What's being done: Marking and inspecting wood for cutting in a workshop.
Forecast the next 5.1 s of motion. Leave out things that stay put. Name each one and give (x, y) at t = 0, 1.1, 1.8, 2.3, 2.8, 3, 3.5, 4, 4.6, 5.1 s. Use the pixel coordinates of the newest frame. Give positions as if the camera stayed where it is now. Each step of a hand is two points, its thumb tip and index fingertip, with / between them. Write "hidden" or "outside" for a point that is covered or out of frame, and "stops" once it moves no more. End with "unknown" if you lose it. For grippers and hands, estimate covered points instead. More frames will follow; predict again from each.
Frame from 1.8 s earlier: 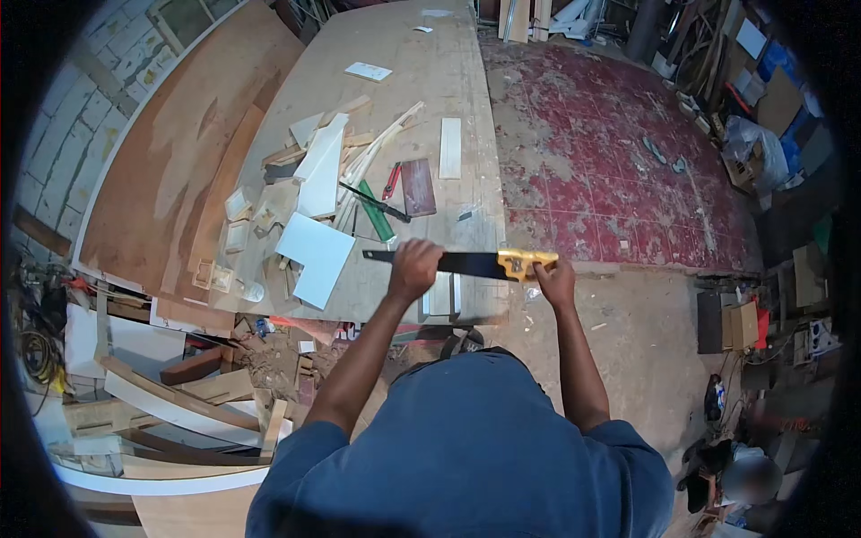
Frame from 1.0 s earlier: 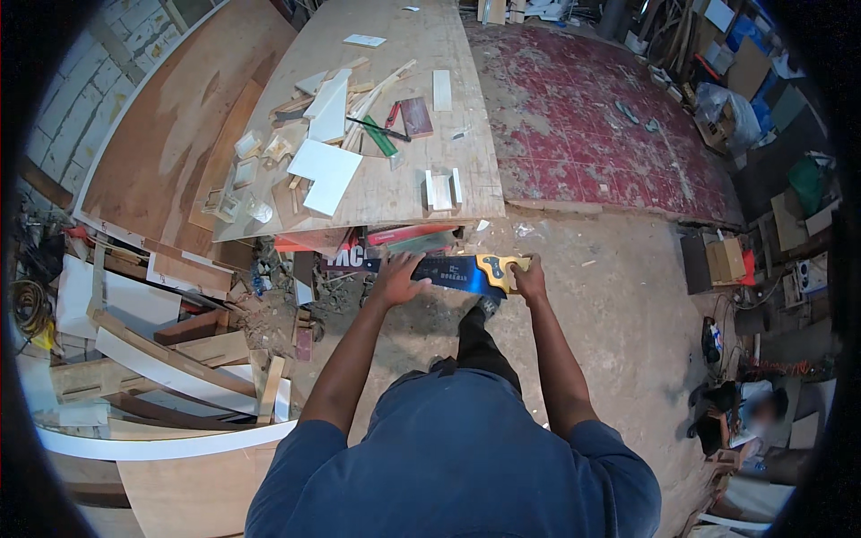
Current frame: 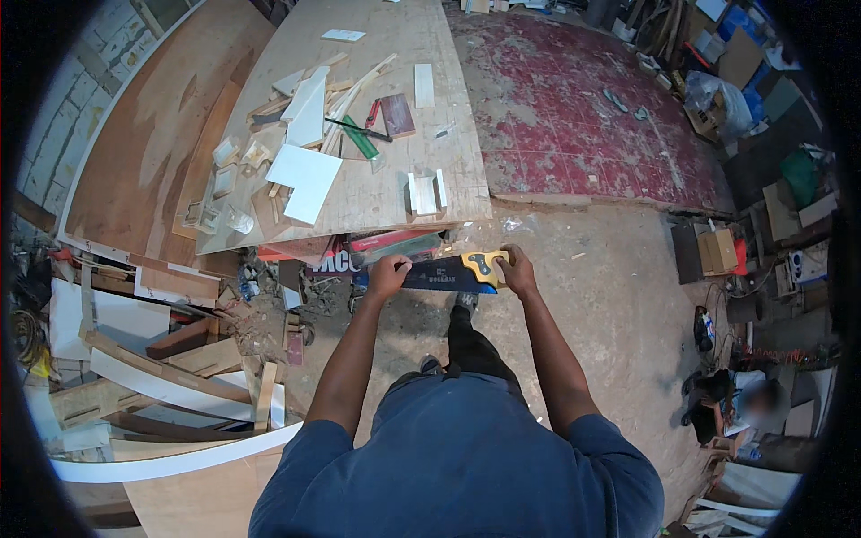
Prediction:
hand saw with yellow handle: (444, 273) (437, 239) stops
left hand: (411, 265)/(409, 262) (402, 229)/(401, 229) stops
right hand: (497, 259)/(503, 249) (485, 227)/(489, 221) stops

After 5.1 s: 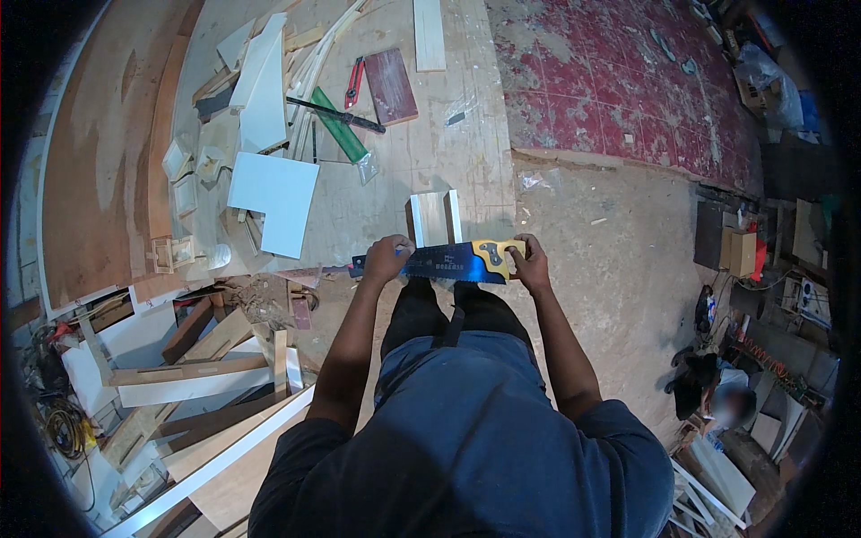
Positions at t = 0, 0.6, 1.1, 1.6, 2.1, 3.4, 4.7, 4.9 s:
hand saw with yellow handle: (452, 262) (452, 262) (453, 261) (453, 263) (453, 262) (450, 260) (468, 276) (472, 268)
left hand: (410, 250)/(410, 246) (412, 249)/(411, 244) (413, 247)/(413, 244) (414, 247)/(412, 245) (413, 247)/(413, 244) (406, 248)/(404, 244) (430, 260)/(427, 257) (432, 258)/(428, 256)
right hand: (510, 249)/(515, 239) (509, 250)/(515, 241) (512, 248)/(517, 240) (513, 249)/(518, 240) (513, 248)/(519, 238) (514, 245)/(518, 234) (532, 270)/(544, 258) (532, 257)/(543, 245)

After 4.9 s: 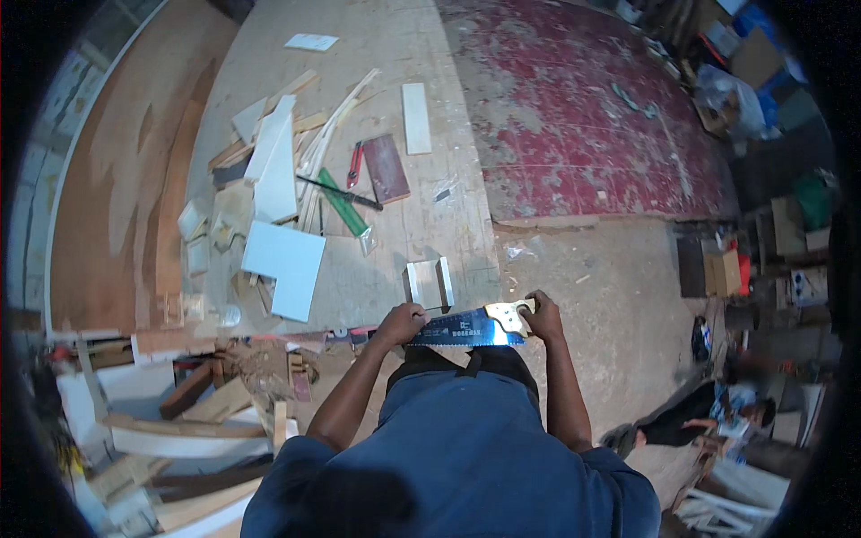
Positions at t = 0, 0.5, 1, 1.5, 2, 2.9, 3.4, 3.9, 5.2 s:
hand saw with yellow handle: (464, 327) (474, 312) (469, 303) (509, 239) (528, 235) (543, 234) (526, 238) (519, 244) (422, 291)
small white-faced wood block: (445, 281) (445, 281) (445, 281) (445, 281) (445, 281) (445, 281) (445, 281) (445, 281) (411, 267)
L-shaped wood piece with white edge: (424, 284) (424, 284) (424, 284) (424, 284) (424, 284) (424, 284) (424, 284) (419, 283) (450, 307)
left hand: (427, 319)/(424, 318) (437, 320)/(432, 321) (429, 308)/(422, 308) (391, 269)/(370, 256) (445, 311)/(393, 298) (450, 303)/(399, 315) (445, 303)/(401, 316) (445, 302)/(399, 313) (433, 306)/(433, 307)
right hand: (518, 312)/(527, 300) (517, 273)/(521, 261) (513, 268)/(517, 259) (558, 250)/(563, 251) (571, 260)/(575, 260) (582, 262)/(582, 261) (573, 263)/(573, 262) (565, 267)/(569, 266) (472, 260)/(476, 254)

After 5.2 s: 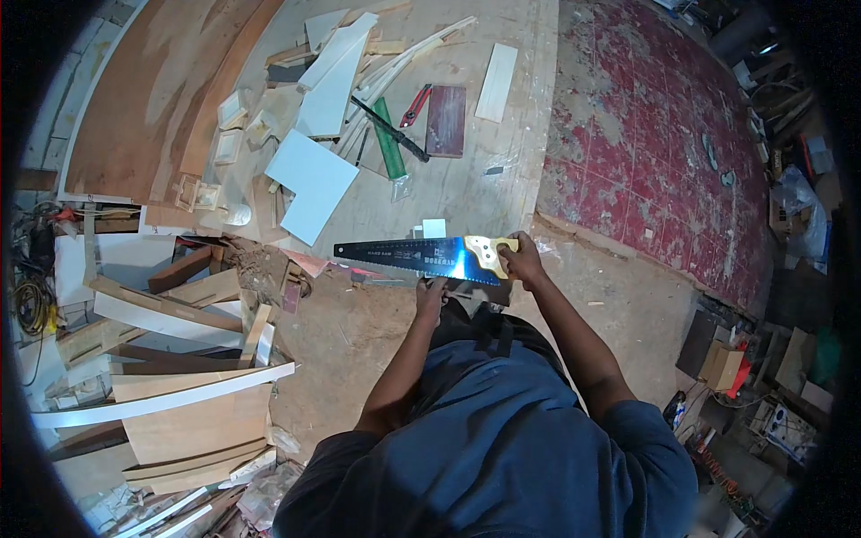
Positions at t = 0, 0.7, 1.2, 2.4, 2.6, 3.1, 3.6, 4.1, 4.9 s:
hand saw with yellow handle: (437, 257) (427, 258) (439, 253) (468, 204) (557, 215) (577, 250) (568, 240) (560, 229) (506, 179)
small white-faced wood block: (435, 230) (432, 232) (458, 230) (464, 248) (464, 240) (456, 230) (456, 228) (461, 233) (521, 250)
L-shaped wood piece with white edge: (457, 286) (419, 228) (437, 225) (455, 251) (457, 241) (464, 255) (475, 260) (483, 288) (483, 288)
left hand: (442, 275)/(442, 276) (441, 278)/(441, 282) (440, 278)/(434, 278) (424, 237)/(429, 231) (475, 260)/(462, 254) (469, 245)/(451, 236) (469, 242)/(444, 230) (472, 243)/(443, 230) (523, 269)/(508, 230)
right hand: (498, 247)/(505, 242) (489, 250)/(495, 244) (507, 247)/(514, 243) (527, 241)/(533, 240) (580, 266)/(584, 264) (603, 298)/(607, 299) (604, 287)/(609, 286) (598, 274)/(604, 273) (591, 226)/(605, 223)

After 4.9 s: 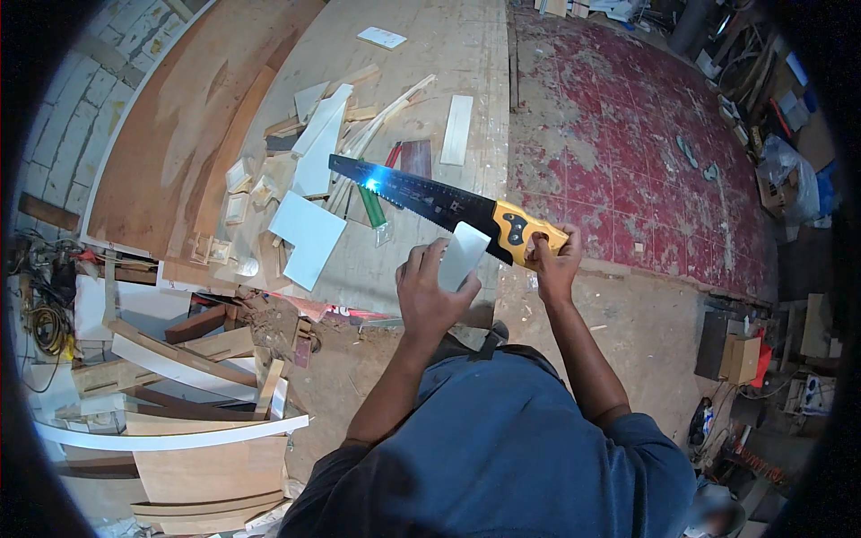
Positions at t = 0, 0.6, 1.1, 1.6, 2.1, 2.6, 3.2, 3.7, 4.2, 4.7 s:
hand saw with yellow handle: (455, 207) (396, 228) (379, 236) (387, 232) stops
small white-faced wood block: (461, 257) (389, 272) (417, 200) stops
left hand: (469, 275)/(448, 243) (361, 252)/(388, 227) (375, 237)/(388, 210) (430, 246)/(398, 228) (420, 243)/(335, 237) (420, 246)/(331, 247) (421, 252)/(335, 247) (426, 253)/(335, 248) (418, 255)/(340, 247) (430, 256)/(345, 248)
right hand: (538, 233)/(551, 228) (526, 241)/(540, 224) (495, 254)/(513, 241) (497, 248)/(514, 235) (499, 247)/(517, 236) (497, 246)/(515, 238) stops

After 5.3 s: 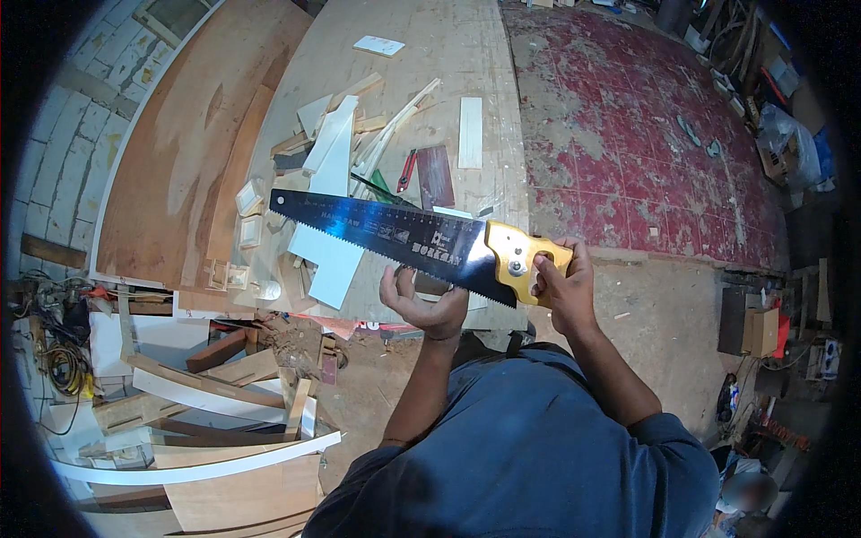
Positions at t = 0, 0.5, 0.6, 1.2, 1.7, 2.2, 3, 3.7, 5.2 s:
hand saw with yellow handle: (426, 242) (500, 205) (504, 224) (432, 212) stops
small white-faced wood block: (452, 213) (365, 269) (373, 290) (394, 291) (474, 292) (498, 287) stops
L-shaped wood piece with white edge: (476, 303) (476, 303) (476, 303) (476, 303) (476, 303) (476, 303) (440, 234) (430, 244) (432, 251)
left hand: (464, 266)/(386, 268) (371, 274)/(351, 275) (368, 286)/(362, 283) (375, 294)/(392, 283) (457, 282)/(473, 285) (439, 287)/(442, 287) (451, 291)/(448, 286) stops
right hand: (537, 256)/(550, 244) (559, 240)/(569, 237) (551, 241)/(561, 238) (477, 201)/(489, 184) (478, 291)/(477, 286) (499, 287)/(506, 285) (489, 288)/(499, 289) (487, 286)/(495, 286) (490, 290)/(492, 287)

